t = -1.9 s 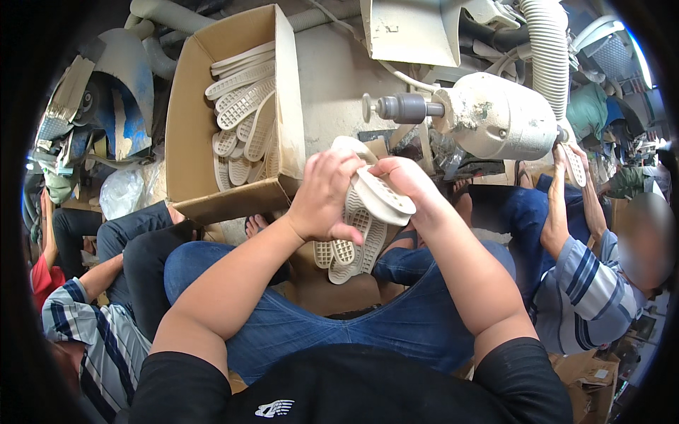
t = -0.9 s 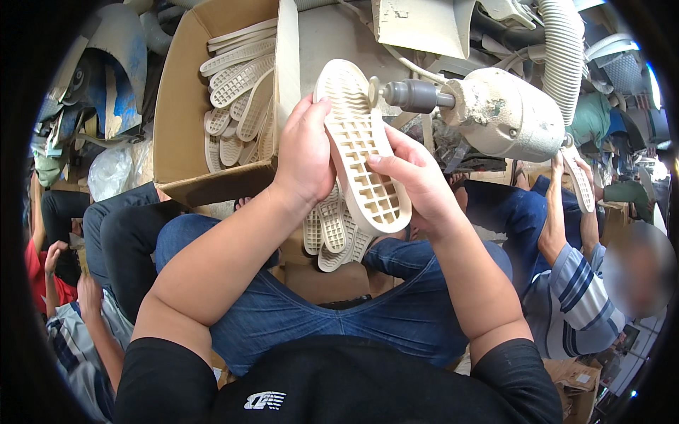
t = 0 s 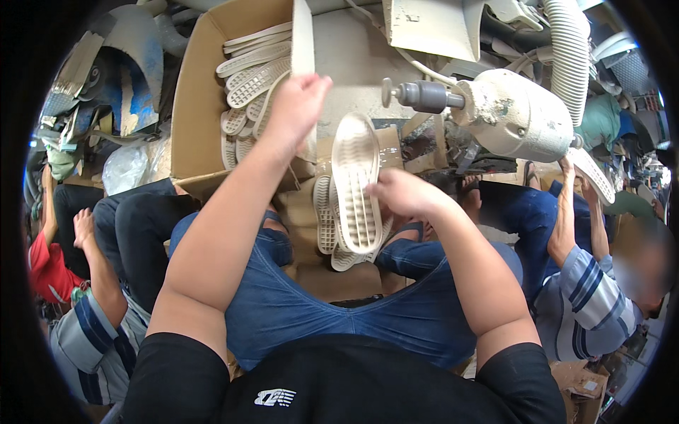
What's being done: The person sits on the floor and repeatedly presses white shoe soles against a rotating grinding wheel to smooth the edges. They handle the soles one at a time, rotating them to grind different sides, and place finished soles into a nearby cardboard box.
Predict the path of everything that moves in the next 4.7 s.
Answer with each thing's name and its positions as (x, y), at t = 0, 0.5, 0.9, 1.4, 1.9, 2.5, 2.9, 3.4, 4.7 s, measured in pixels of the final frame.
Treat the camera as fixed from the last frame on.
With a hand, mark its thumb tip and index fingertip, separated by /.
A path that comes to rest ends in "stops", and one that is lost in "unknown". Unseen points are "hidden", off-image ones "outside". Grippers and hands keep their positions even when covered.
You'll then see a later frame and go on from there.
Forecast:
white shoe sole: (356, 182) (367, 238) stops
white shoe sole: hidden hidden (270, 160) (244, 70) (356, 170) (378, 159) (379, 132) (374, 124) (340, 62)
left hand: (322, 76)/(324, 83) (290, 134)/(278, 135) (291, 128)/(285, 126) (239, 72)/(239, 58) (333, 117)/(361, 119) (350, 98)/(386, 109) (352, 77)/(380, 85) (348, 74)/(383, 78) (318, 34)/(339, 36)
right hand: (371, 191)/(376, 197) (370, 205)/(382, 185) (364, 216)/(369, 187) (356, 189)/(362, 153) (363, 179)/(351, 153) (387, 161)/(375, 130) (389, 145)/(380, 113) (370, 170)/(376, 126) (371, 115)/(371, 99)

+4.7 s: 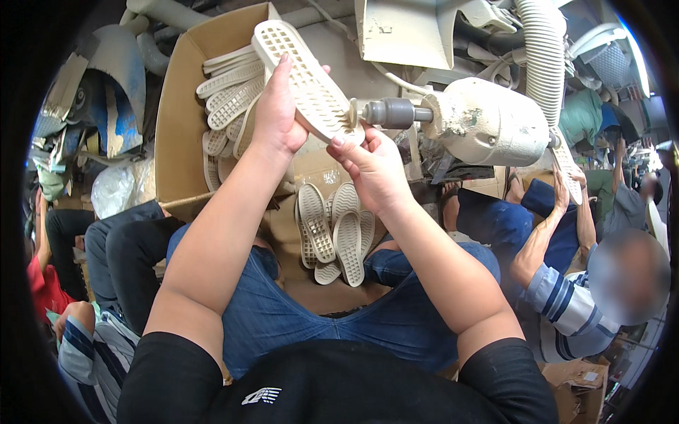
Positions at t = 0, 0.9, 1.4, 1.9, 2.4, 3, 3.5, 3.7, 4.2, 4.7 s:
white shoe sole: (308, 85) (287, 97) (275, 100) (261, 117) (313, 183) (356, 190) (338, 201) (343, 196) (340, 185) (335, 144)
left hand: (285, 58)/(308, 57) (287, 84)/(290, 76) (276, 86)/(276, 76) (288, 111)/(271, 91) (361, 200)/(302, 142) (303, 158)/(318, 148) (314, 137)/(345, 139) (317, 137)/(347, 139) (313, 121)/(337, 122) (311, 92)/(329, 90)
right hand: (338, 138)/(339, 120) (341, 151)/(336, 137) (347, 140)/(336, 136) (350, 140)/(345, 138) (358, 134)/(345, 127) (359, 173)/(350, 163) (341, 195)/(343, 158) (348, 192)/(346, 151) (346, 189)/(345, 145) (343, 153)/(336, 134)

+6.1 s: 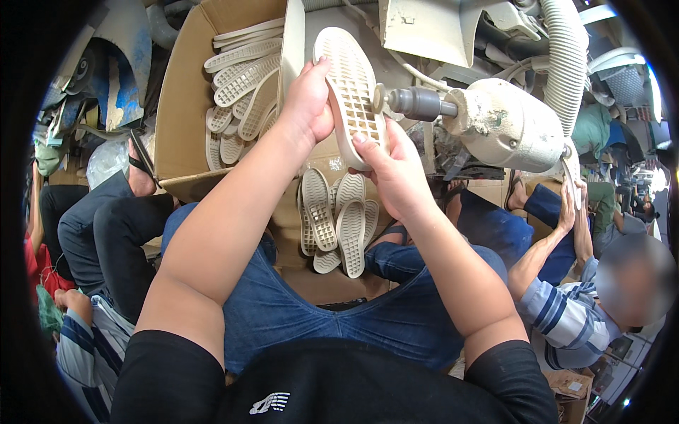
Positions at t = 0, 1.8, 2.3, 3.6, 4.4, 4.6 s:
white shoe sole: (351, 99) (326, 182) (328, 176) (338, 178) (329, 170) (326, 174)
left hand: (326, 59)/(341, 56) (287, 116)/(327, 118) (290, 107)/(333, 105) (295, 102)/(334, 104) (287, 88)/(321, 88) (283, 89)/(317, 90)
right hand: (359, 135)/(358, 117) (333, 206)/(333, 178) (340, 211)/(334, 165) (354, 202)/(342, 170) (347, 182)/(337, 177) (342, 187)/(333, 178)

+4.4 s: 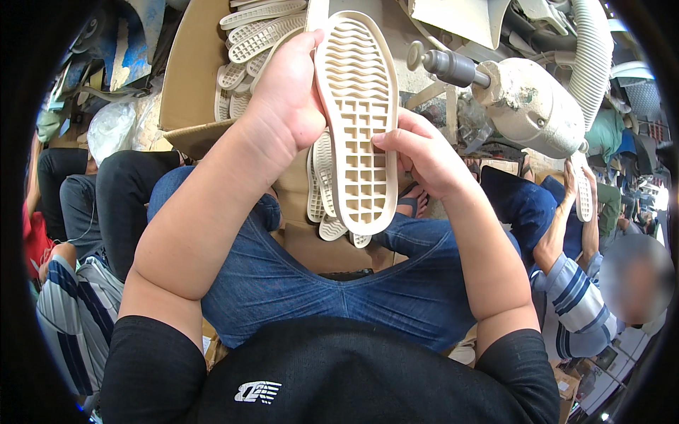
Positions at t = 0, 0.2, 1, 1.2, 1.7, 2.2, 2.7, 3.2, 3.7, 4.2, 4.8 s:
white shoe sole: (359, 122) (355, 126) (331, 104) (330, 105) (346, 161) (359, 169) (416, 157) (429, 156) (397, 166) (374, 173) (370, 175)
left hand: (321, 33)/(357, 38) (317, 33)/(353, 40) (282, 21)/(307, 23) (275, 23)/(300, 23) (349, 34)/(348, 30) (383, 95)/(398, 111) (378, 80)/(401, 91) (387, 90)/(407, 97) (361, 82)/(389, 90) (360, 94)/(373, 106) (358, 84)/(357, 90)
right hand: (377, 136)/(365, 132) (371, 140)/(360, 132) (358, 184)/(343, 135) (368, 208)/(343, 145) (397, 186)/(370, 154) (389, 121)/(402, 115) (419, 135)/(402, 117) (432, 136)/(410, 122) (398, 153)/(384, 133) (383, 173)/(381, 132) (384, 184)/(393, 143)

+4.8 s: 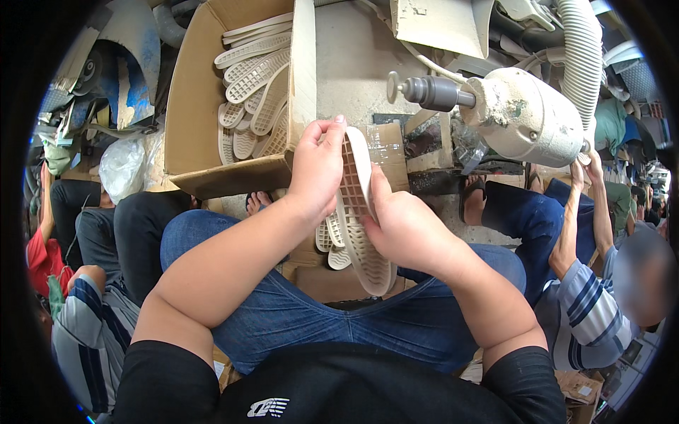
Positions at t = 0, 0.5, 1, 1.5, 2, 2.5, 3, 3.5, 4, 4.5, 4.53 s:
white shoe sole: (363, 210) (362, 213) (361, 211) (363, 207) (358, 204) (347, 210) (377, 168) (379, 140) (365, 106) (363, 83) (362, 82)
left hand: (343, 120)/(344, 125) (367, 145)/(359, 128) (345, 123)/(355, 121) (345, 126)/(359, 122) (337, 122)/(357, 119) (357, 145)/(350, 131) (371, 139)/(354, 143) (366, 136)/(383, 155) (345, 82)/(379, 89) (336, 56)/(366, 64) (335, 55)/(365, 63)
right hand: (376, 219)/(383, 176) (377, 218)/(388, 178) (366, 203)/(370, 171) (372, 197)/(367, 182) (366, 193)/(362, 177) (372, 171)/(375, 162) (425, 147)/(413, 149) (417, 155)/(404, 149) (375, 170)/(373, 137) (381, 128)/(378, 111) (380, 127)/(377, 110)

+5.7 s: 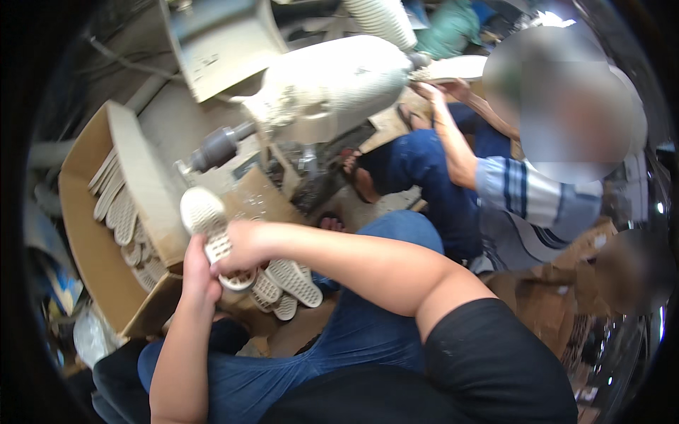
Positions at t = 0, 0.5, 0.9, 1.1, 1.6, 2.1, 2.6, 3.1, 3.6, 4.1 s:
white shoe sole: (215, 237) (234, 261) stops
white shoe sole: hidden hidden hidden hidden hidden (119, 252) (204, 249) (209, 230) (199, 217) (188, 186)
left hand: (204, 231)/(220, 229) (107, 200)/(118, 213) (165, 261)/(158, 249) (160, 251)/(150, 248) (157, 239)/(154, 242) (119, 263)/(127, 265) (157, 226)/(184, 209) (164, 208)/(192, 185) (160, 197)/(183, 178) (155, 161)/(178, 152)
right hand: (222, 272)/(240, 260) (260, 287)/(254, 276) (274, 303)/(260, 285) (269, 296)/(258, 284) (268, 284)/(265, 276) (218, 284)/(217, 260) (206, 253)/(196, 248) (217, 257)/(200, 226) (210, 243)/(198, 206) (195, 207)/(190, 192)

